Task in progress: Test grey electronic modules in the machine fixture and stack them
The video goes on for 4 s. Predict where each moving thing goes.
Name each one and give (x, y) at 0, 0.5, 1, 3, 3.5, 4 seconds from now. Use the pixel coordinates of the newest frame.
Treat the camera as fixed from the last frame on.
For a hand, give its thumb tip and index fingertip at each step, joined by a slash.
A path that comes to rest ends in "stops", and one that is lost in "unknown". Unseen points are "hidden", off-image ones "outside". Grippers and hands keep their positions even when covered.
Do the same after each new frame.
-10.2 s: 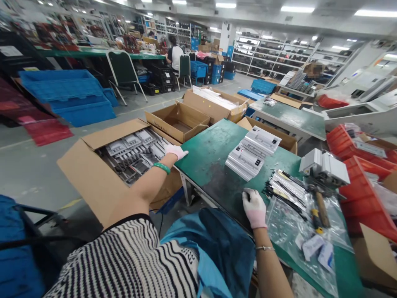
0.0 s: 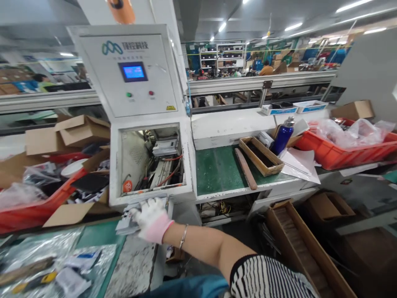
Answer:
right hand: (132, 233)/(133, 213) (136, 238)/(135, 213) (139, 237)/(137, 213) (254, 168)/(255, 166) (209, 178)/(209, 167) (136, 237)/(141, 201)

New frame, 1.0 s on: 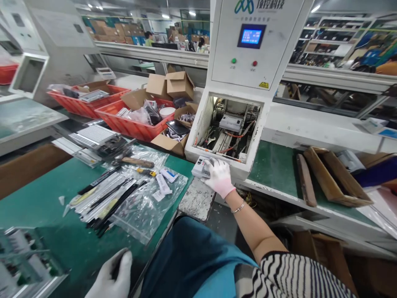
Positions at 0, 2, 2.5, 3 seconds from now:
narrow brown cardboard tray: (335, 176) (325, 168) (326, 173) (326, 173)
right hand: (202, 178)/(205, 161) (319, 182)/(320, 180) (272, 166)/(277, 156) (203, 177)/(210, 154)

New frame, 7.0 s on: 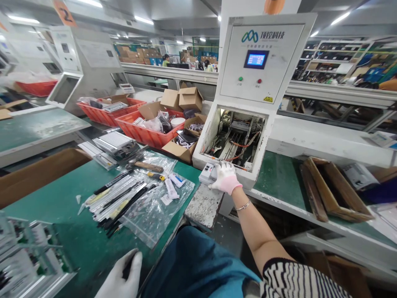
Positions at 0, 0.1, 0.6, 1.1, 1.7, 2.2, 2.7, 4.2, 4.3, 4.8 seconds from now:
grey electronic module: (212, 175) (212, 174) (216, 175) (203, 203) (201, 214) (177, 230) (168, 241) (173, 239) (173, 238) (176, 236)
left hand: (135, 250)/(135, 254) (135, 250)/(136, 254) (142, 250)/(140, 245) unknown
right hand: (210, 187)/(215, 166) (210, 188)/(215, 165) (215, 189)/(215, 164) (211, 225)/(198, 190) (211, 227)/(203, 197) (203, 231)/(206, 196) (195, 245)/(194, 209) (213, 210)/(213, 210) (213, 214)/(209, 208) (211, 217)/(207, 208)

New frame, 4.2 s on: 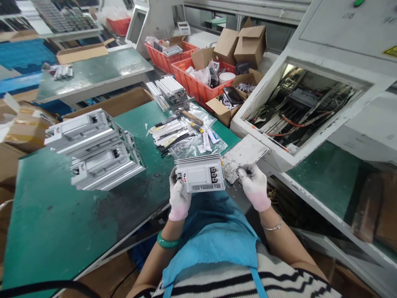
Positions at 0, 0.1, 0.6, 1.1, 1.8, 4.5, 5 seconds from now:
grey electronic module: (200, 175) (200, 174) (202, 174) (203, 174) (225, 160) (289, 104) (289, 105)
left hand: (180, 180)/(176, 168) (181, 180)/(176, 168) (183, 179)/(177, 168) (184, 178)/(180, 167) (216, 167)/(197, 152) unknown
right hand: (238, 169)/(237, 170) (238, 172)/(234, 166) (234, 173)/(232, 166) (235, 173)/(234, 168) (228, 166)/(217, 156) (282, 114)/(290, 93) (284, 113)/(291, 96)

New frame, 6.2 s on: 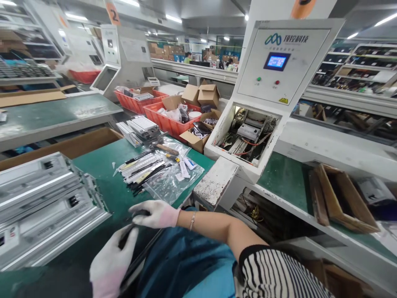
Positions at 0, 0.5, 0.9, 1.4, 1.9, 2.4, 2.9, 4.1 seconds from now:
grey electronic module: (40, 228) (40, 228) (40, 228) (40, 228) (63, 227) (138, 211) (137, 226) (123, 238)
right hand: (132, 222)/(125, 213) (133, 218)/(126, 216) (132, 219)/(124, 218) (78, 244)/(56, 224) (82, 239)/(24, 235) (142, 227)/(117, 226) (152, 231)/(150, 196) (138, 242)/(141, 213)

